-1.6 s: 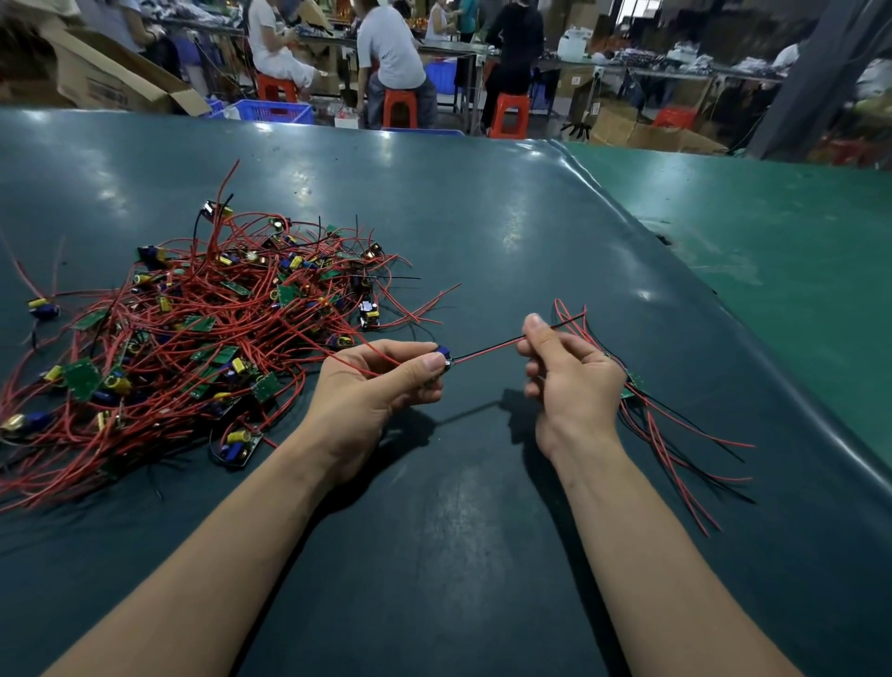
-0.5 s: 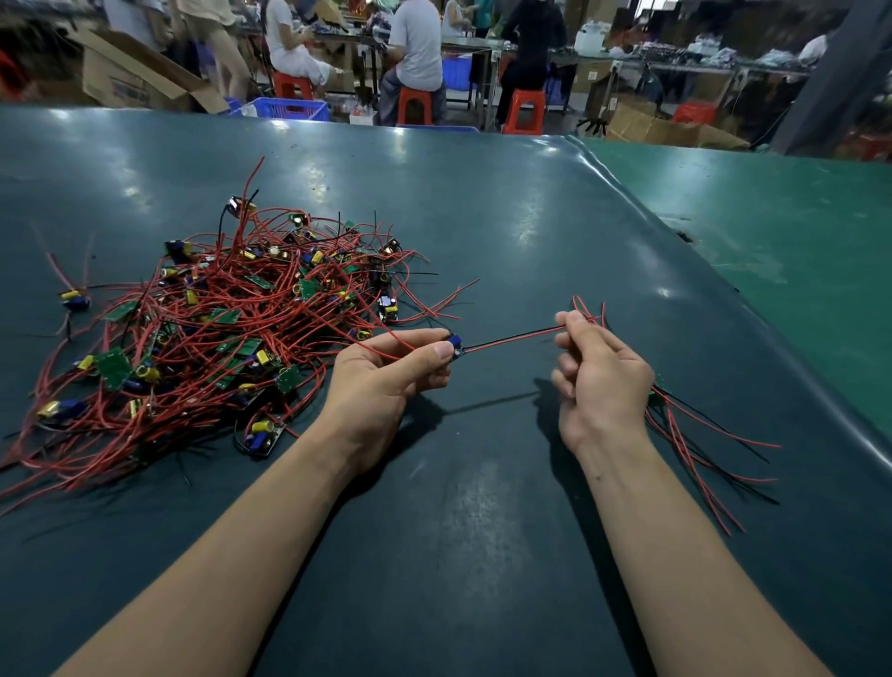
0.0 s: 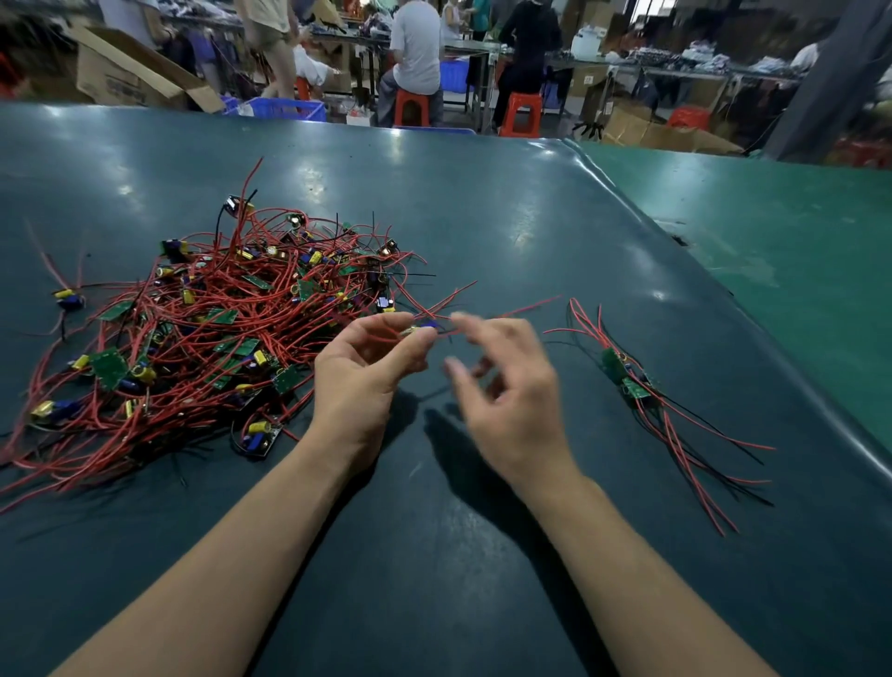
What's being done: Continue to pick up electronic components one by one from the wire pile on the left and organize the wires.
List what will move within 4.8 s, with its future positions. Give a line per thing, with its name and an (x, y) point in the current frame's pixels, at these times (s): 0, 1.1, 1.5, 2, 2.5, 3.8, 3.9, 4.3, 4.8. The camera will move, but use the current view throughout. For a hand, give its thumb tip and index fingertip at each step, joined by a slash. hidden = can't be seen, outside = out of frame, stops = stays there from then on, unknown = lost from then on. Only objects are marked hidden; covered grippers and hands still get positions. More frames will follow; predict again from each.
small circuit board with red and black wires: (425, 328) (464, 346) (473, 360) (468, 384) (466, 389) (486, 343) (552, 310) (634, 358) (643, 363)
left hand: (430, 335)/(412, 321) (449, 361)/(471, 352) (461, 376)/(468, 376) (480, 365)/(475, 388) (480, 397)/(452, 409) (405, 308)/(432, 328) (337, 290)/(375, 314) (391, 319)/(396, 347) (283, 340)/(252, 310)
right hand: (455, 353)/(462, 318) (476, 326)/(459, 360) (475, 335)/(472, 345) (466, 343)/(489, 372) (547, 312)/(546, 331) (478, 352)/(483, 352) (531, 320)/(540, 316) (620, 363)/(614, 361) (586, 347)/(583, 340)

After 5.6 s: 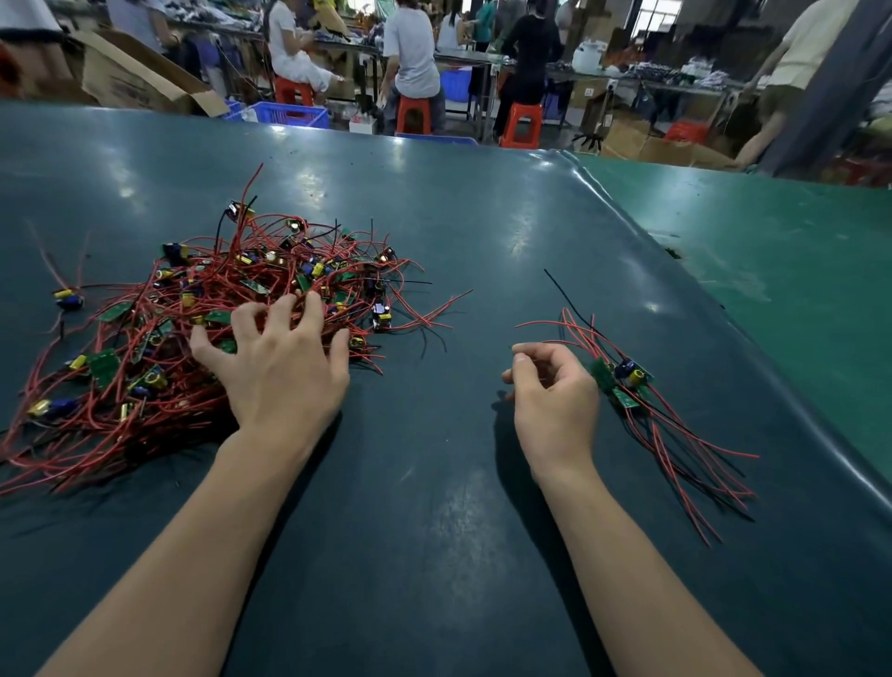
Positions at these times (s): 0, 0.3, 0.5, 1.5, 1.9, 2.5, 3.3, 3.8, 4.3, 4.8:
small circuit board with red and black wires: hidden hidden hidden (319, 293) (372, 316) (460, 352) (486, 340) (402, 357) (445, 398) (437, 398)
small circuit board with red and black wires: hidden hidden hidden hidden hidden hidden (215, 273) (203, 350) stops
left hand: (336, 324)/(315, 300) (333, 340)/(328, 329) (327, 323)/(308, 318) (309, 328)/(305, 320) (339, 329)/(338, 324) (435, 362)/(454, 369) (471, 367)/(454, 353) (398, 322)/(420, 334) (462, 380)/(475, 417) (459, 377)/(449, 423)
right hand: (523, 357)/(513, 353) (521, 357)/(510, 351) (520, 359)/(511, 355) (504, 364)/(495, 363) (499, 366)/(491, 367) (467, 346)/(458, 349) (495, 332)/(493, 335) (462, 373)/(439, 361) (465, 350)/(455, 360) (454, 375)/(437, 373)

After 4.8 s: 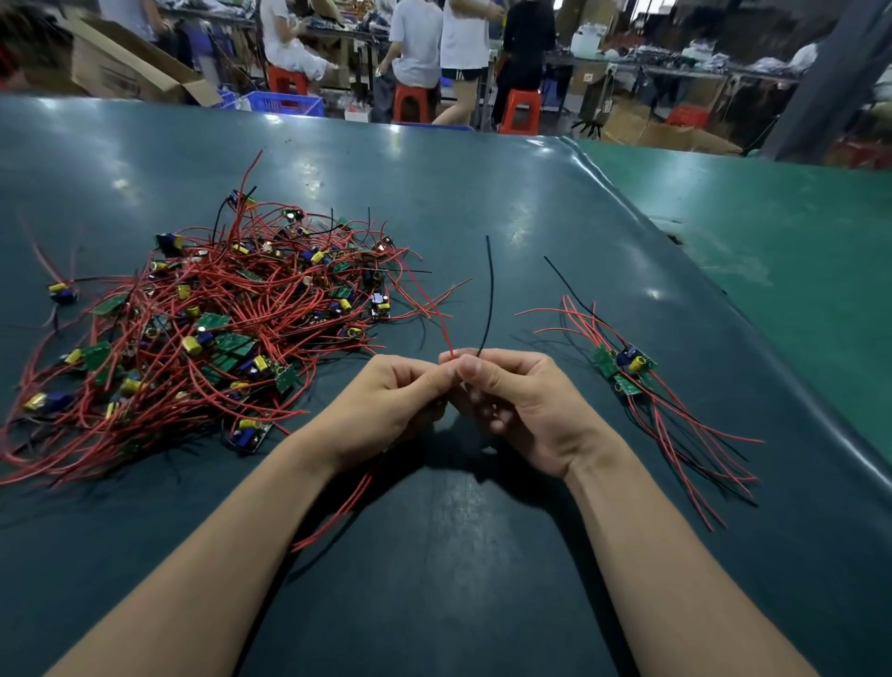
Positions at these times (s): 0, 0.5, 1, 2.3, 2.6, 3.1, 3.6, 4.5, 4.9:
small circuit board with red and black wires: (437, 387) (430, 387) (438, 411) (415, 358) (427, 333) (446, 335) (452, 344) (462, 368) (436, 340)
left hand: (459, 365)/(450, 412) (441, 363)/(452, 391) (455, 386)/(467, 427) (411, 324)/(446, 341) (410, 328)/(430, 308) (435, 350)/(432, 327) (459, 361)/(449, 343) (470, 386)/(459, 374) (445, 361)/(433, 338)
right hand: (454, 363)/(437, 362) (446, 353)/(435, 354) (517, 315)/(523, 328) (485, 336)/(489, 329) (437, 346)/(428, 336) (470, 326)/(459, 329) (467, 323)/(458, 344) (566, 310)/(568, 321) (461, 325)/(447, 359)

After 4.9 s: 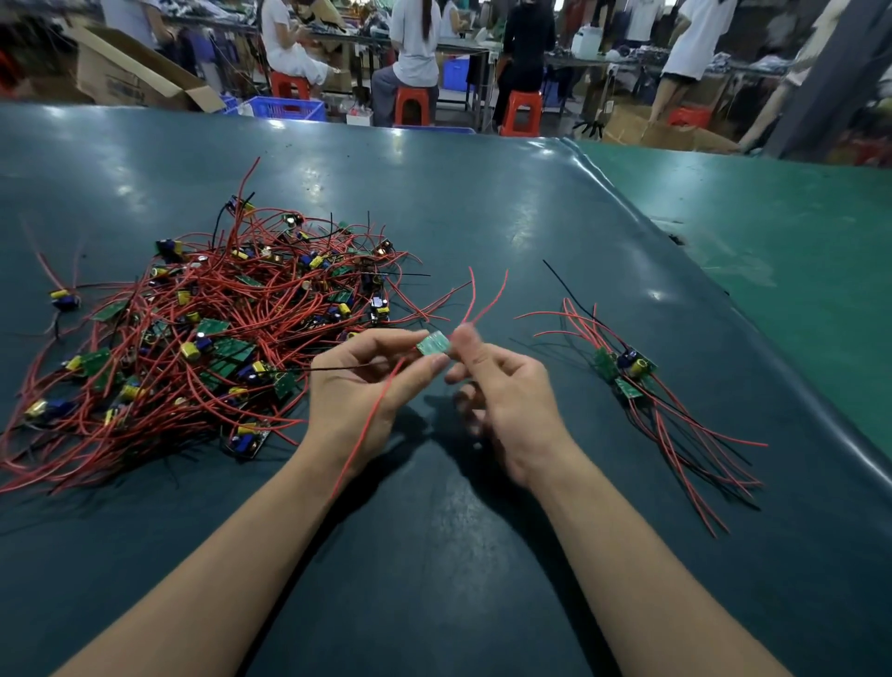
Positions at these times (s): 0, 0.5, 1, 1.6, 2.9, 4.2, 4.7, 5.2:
small circuit board with red and black wires: (433, 345) (455, 371) (451, 362) (440, 378) (614, 353) stops
small circuit board with red and black wires: (195, 348) (195, 348) (195, 348) (195, 348) hidden (455, 351) (451, 352) (443, 354)
left hand: (444, 365)/(431, 342) (466, 388)/(453, 372) (437, 342)/(440, 376) (428, 327)/(434, 398) (405, 329)/(415, 318) (462, 373)/(456, 346) (454, 372)/(450, 347) (448, 371)/(443, 343)
right hand: (459, 330)/(446, 364) (541, 310)/(529, 320) (423, 383)/(422, 363) (421, 390)/(432, 381) (435, 386)/(437, 358) (469, 335)/(457, 347) (478, 328)/(465, 337) (565, 309)/(555, 332)

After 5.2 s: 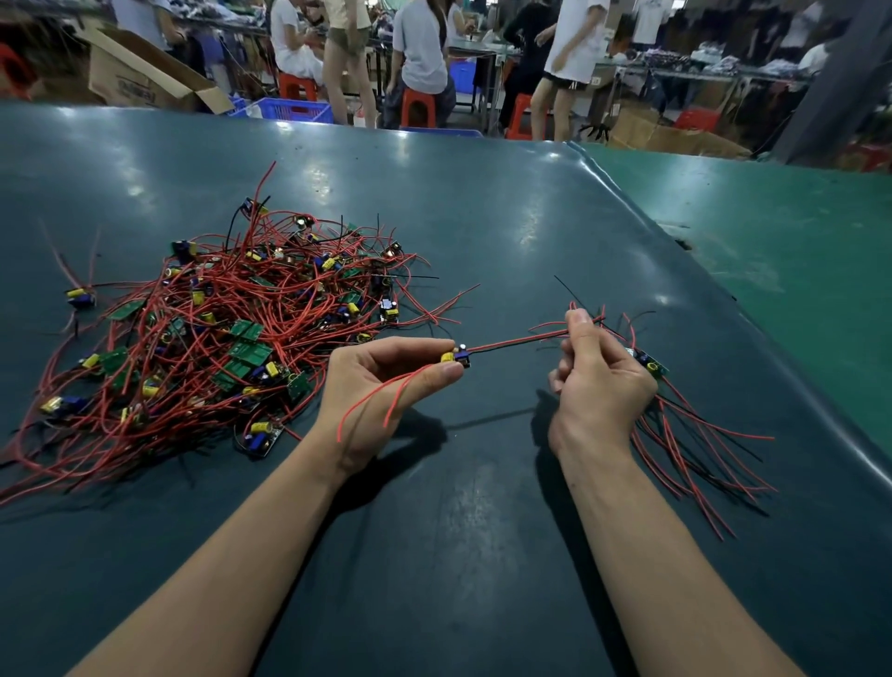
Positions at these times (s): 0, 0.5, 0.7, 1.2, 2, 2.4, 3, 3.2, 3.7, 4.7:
small circuit board with red and black wires: (456, 357) (458, 356) (459, 357) (402, 320) (449, 405) (449, 424) (442, 412) (435, 416) (442, 378) (622, 347)
left hand: (459, 374)/(454, 346) (464, 377)/(458, 347) (462, 375)/(455, 347) (384, 305)/(416, 311) (470, 371)/(482, 407) (470, 394)/(480, 431) (469, 377)/(474, 416) (462, 386)/(464, 424) (450, 350)/(467, 335) (342, 304)/(340, 314)
right hand: (574, 313)/(565, 337) (471, 340)/(460, 351) (502, 327)/(503, 341) (529, 324)/(525, 337) (481, 335)/(461, 359) (570, 310)/(543, 325) (492, 330)/(471, 354) (567, 311)/(541, 322) (435, 385)/(457, 397) (603, 345)/(604, 354)

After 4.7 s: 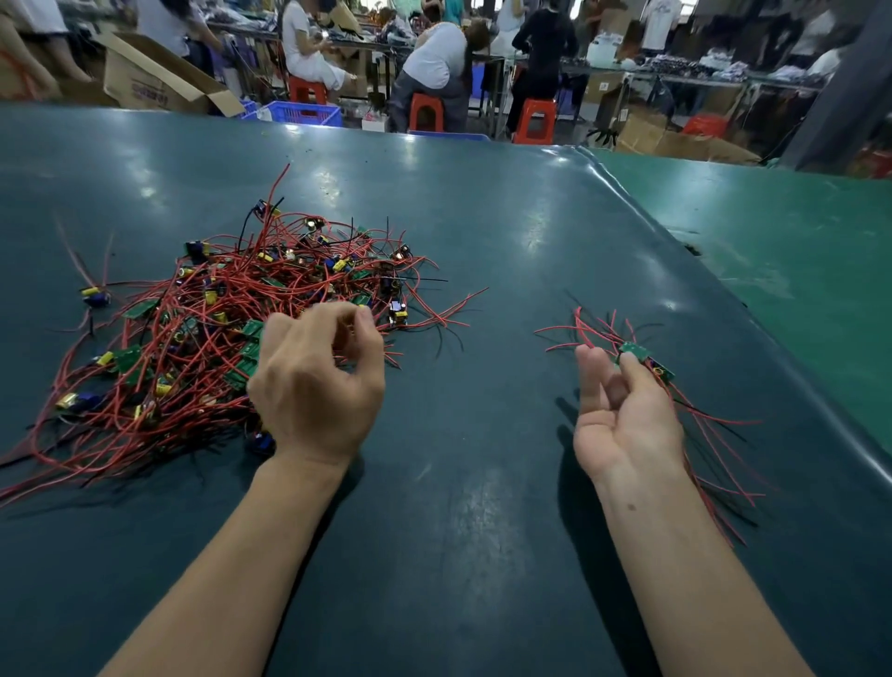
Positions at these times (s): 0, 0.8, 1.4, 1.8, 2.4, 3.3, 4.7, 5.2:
small circuit board with red and black wires: (633, 352) (603, 361) (581, 367) stops
small circuit board with red and black wires: (254, 329) (283, 335) (474, 347) (462, 342) (469, 385) (461, 414) (450, 346) (452, 348)
left hand: (354, 306)/(351, 316) (292, 332)/(263, 315) (458, 354)/(460, 328) (447, 338)/(448, 325) (469, 355)/(474, 404) (483, 398)/(489, 427) (465, 357)/(462, 368) (473, 359)/(447, 375)
right hand: (612, 350)/(613, 358) (522, 345)/(524, 351) (481, 340)/(465, 339) (474, 350)/(472, 335) (473, 358)/(452, 363) (563, 320)/(554, 343) (468, 353)/(460, 347) (473, 342)/(490, 360)

